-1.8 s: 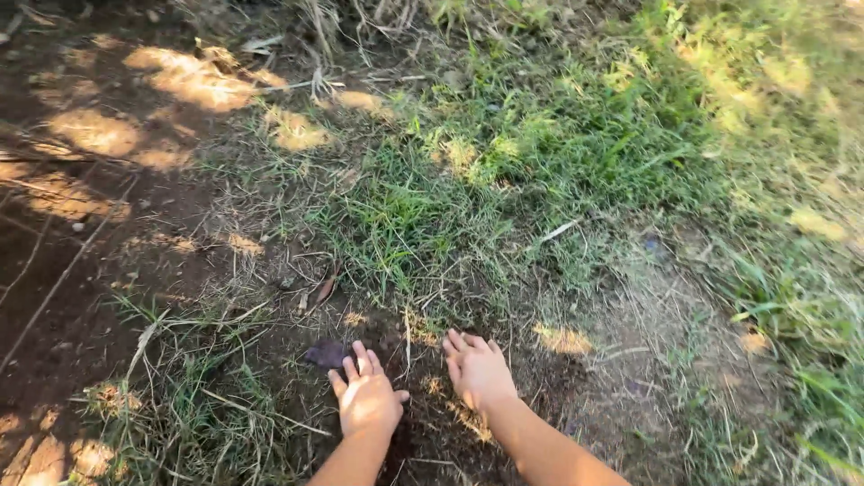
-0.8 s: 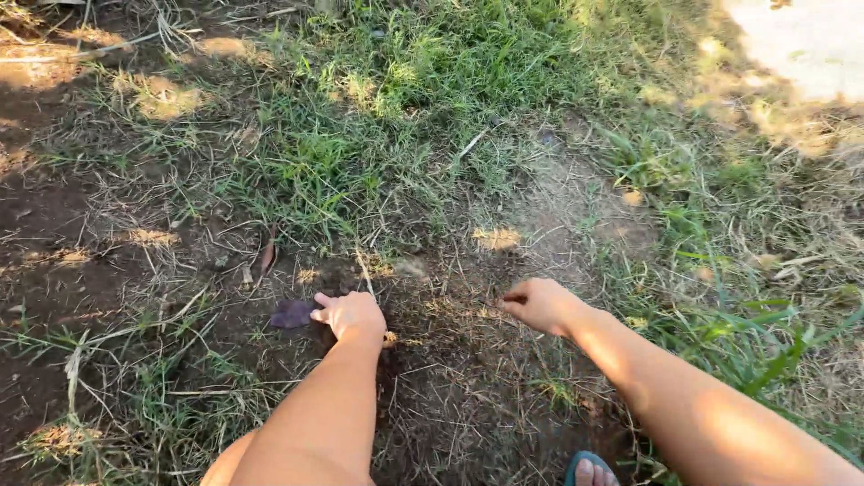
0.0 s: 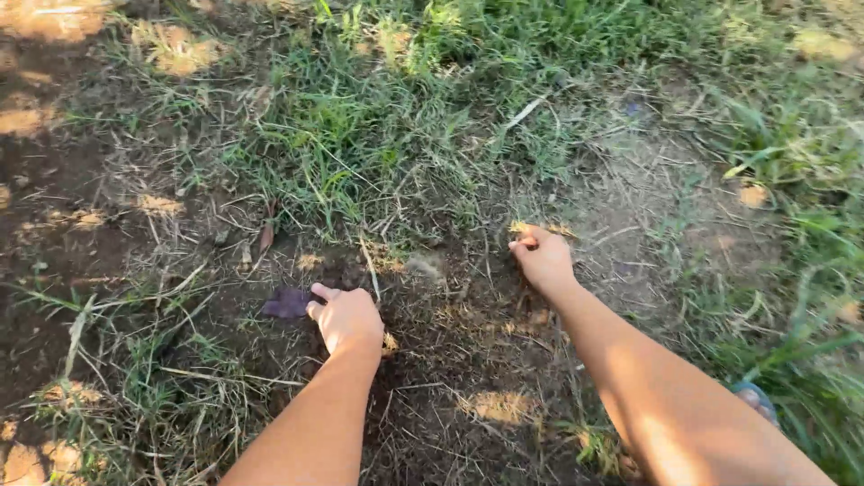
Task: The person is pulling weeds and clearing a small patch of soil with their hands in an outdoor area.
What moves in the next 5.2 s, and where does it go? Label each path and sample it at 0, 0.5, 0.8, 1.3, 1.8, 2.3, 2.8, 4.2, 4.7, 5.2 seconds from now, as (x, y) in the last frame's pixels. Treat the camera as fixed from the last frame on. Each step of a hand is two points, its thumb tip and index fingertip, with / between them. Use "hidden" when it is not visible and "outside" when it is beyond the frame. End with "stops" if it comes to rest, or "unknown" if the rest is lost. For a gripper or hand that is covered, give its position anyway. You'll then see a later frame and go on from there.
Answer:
clump of dry grass and roots: (524, 232) (481, 218) (488, 220) (491, 230) (513, 217) (511, 210) (490, 198) (432, 218) (444, 212) (418, 258)
left hand: (357, 314)/(353, 310) (392, 331)/(366, 316) (389, 328)/(369, 319) (386, 330)/(365, 321) (391, 327)/(368, 315) (389, 327)/(365, 314) (380, 323)/(364, 316) (359, 305)/(362, 299) (362, 310)/(358, 301) (371, 279)/(347, 283)
right hand: (514, 248)/(523, 242) (485, 231)/(479, 230) (482, 259)/(480, 266) (524, 223)/(516, 228) (578, 241)/(575, 258) (481, 247)/(524, 205) (492, 247)/(500, 246) (465, 271)/(469, 257) (491, 249)/(486, 229) (445, 295)/(434, 286)

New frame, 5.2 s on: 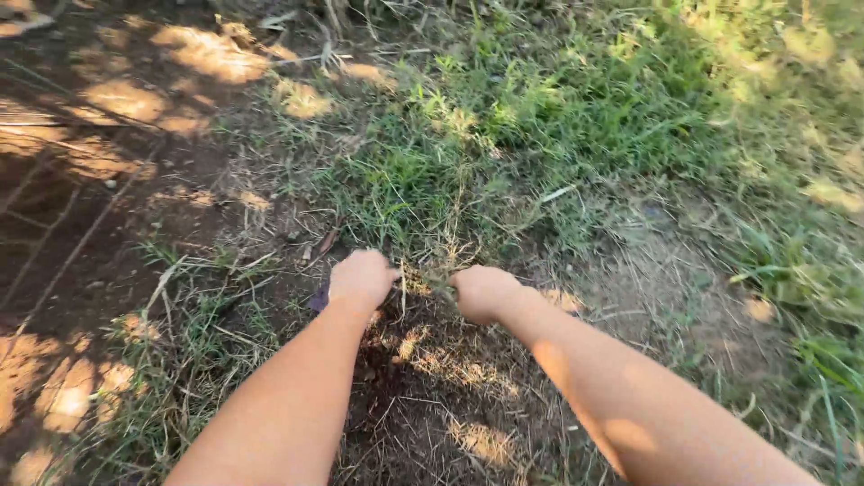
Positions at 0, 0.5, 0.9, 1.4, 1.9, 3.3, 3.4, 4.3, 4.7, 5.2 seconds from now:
clump of dry grass and roots: (441, 266) (421, 254) (421, 241) (473, 245) (466, 198) (548, 214) (567, 231) (501, 249) (485, 242) (469, 252)
left hand: (399, 277)/(378, 277) (410, 217)/(441, 208) (389, 237)/(435, 211) (444, 245)/(468, 224) (447, 204)/(454, 197) (549, 233)/(565, 258) (570, 262)/(552, 262) (524, 260)/(515, 268) (481, 258)/(491, 283) (486, 256)/(442, 279)
right hand: (458, 301)/(450, 295) (429, 290)/(418, 280) (409, 282)/(409, 273) (502, 260)/(479, 245) (484, 202)/(481, 186) (554, 217)/(564, 235) (580, 215)/(583, 229) (513, 292)/(508, 290) (532, 311)/(515, 286) (538, 290)/(514, 266)

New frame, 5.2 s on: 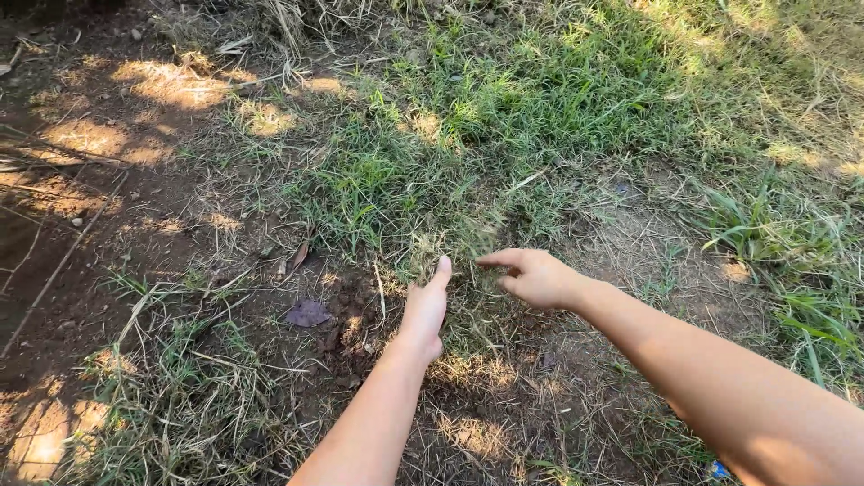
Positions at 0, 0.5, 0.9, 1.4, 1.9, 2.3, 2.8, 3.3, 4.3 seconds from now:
clump of dry grass and roots: (432, 257) (406, 263) (290, 270) hidden hidden hidden hidden hidden hidden
left hand: (447, 258)/(411, 287) (406, 271)/(415, 282) (310, 292)/(268, 290) (290, 399)/(223, 391) (270, 214)/(231, 183) (325, 268)/(324, 242) (331, 295)/(343, 268) (319, 345)/(345, 319) (273, 328)/(292, 307)
right hand: (505, 286)/(479, 265) (457, 311)/(434, 301) (448, 307)/(433, 303) (435, 314)/(422, 313) (463, 299)/(452, 300) (471, 296)/(463, 296) (454, 282)/(469, 291) (401, 348)/(397, 335) (418, 300)/(441, 277)

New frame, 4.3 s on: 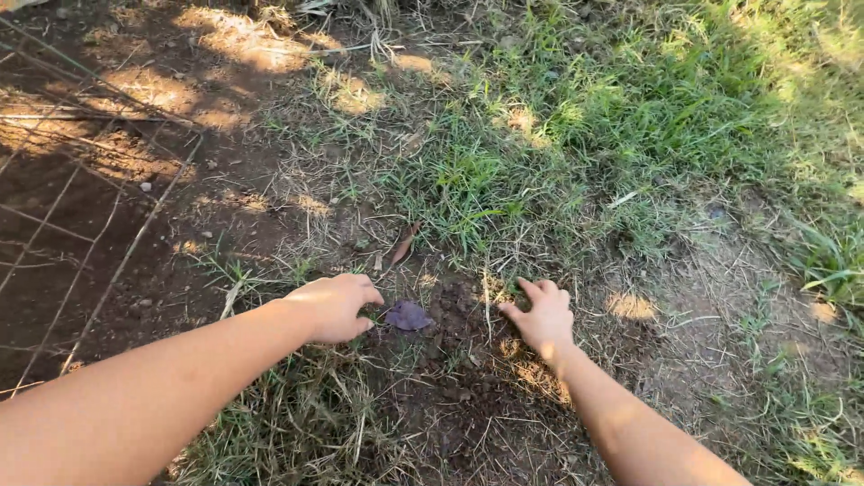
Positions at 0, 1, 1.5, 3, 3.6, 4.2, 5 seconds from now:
left hand: (365, 328)/(376, 303) (392, 310)/(394, 300) (393, 311)/(397, 301) (383, 323)/(387, 308) (379, 327)/(381, 310) (385, 322)/(387, 308) (389, 326)/(390, 313)
right hand: (500, 305)/(522, 282) (516, 295)/(514, 297) (511, 324)/(521, 293) (517, 352)/(518, 353) (519, 352)/(533, 357) (508, 359)/(511, 353) (541, 352)/(545, 353)

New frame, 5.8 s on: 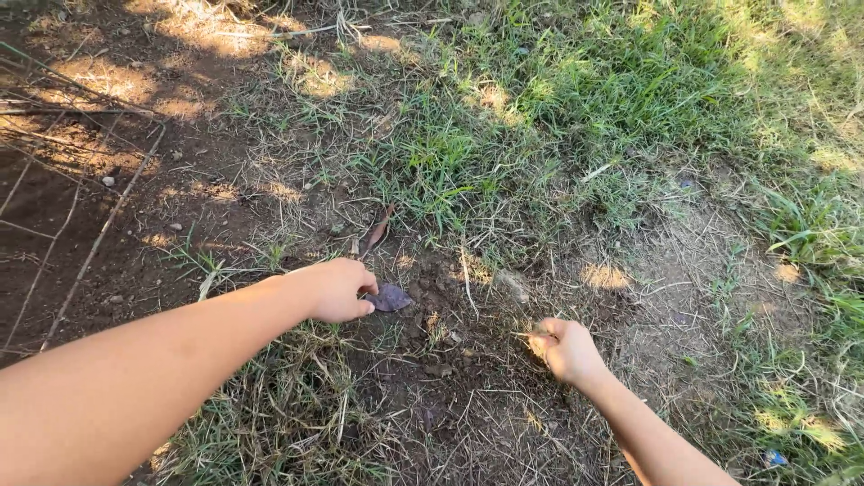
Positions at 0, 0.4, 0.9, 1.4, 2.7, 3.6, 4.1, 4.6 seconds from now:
weed tuft with a pale stem: (467, 281) (467, 281) (467, 281) (451, 283) (441, 260) (441, 260) (458, 247) (475, 239)
left hand: (370, 308)/(371, 294) (369, 301)/(370, 292) (362, 299)/(365, 285) (365, 295)/(368, 284) (360, 291)/(364, 280) (359, 294)/(362, 281) (365, 291)/(369, 280) (372, 289)/(375, 279)
right hand: (535, 336)/(538, 347) (503, 292)/(503, 282) (489, 278)/(489, 271) (464, 314)/(461, 318) (445, 317)/(457, 276) (528, 254)/(533, 255) (493, 268)/(505, 263) (512, 256)/(510, 257)

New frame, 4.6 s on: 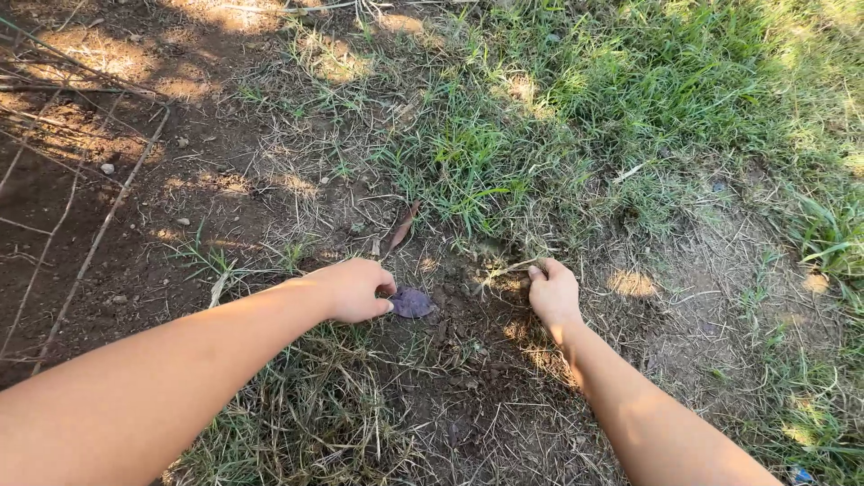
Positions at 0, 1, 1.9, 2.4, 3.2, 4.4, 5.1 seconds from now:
weed tuft with a pale stem: (510, 270) (515, 352) (343, 408) hidden hidden hidden hidden
left hand: (388, 308)/(390, 295) (408, 312)/(412, 295) (398, 328)/(405, 310) (383, 321)/(388, 296) (393, 303)/(396, 286) (383, 301)/(387, 288) (386, 302)/(389, 287)
right hand: (532, 270)/(530, 269) (511, 331)/(502, 330) (343, 426)/(338, 370) (524, 280)/(534, 262) (514, 273)/(512, 274) (491, 284)/(488, 288) (489, 257)/(494, 257)

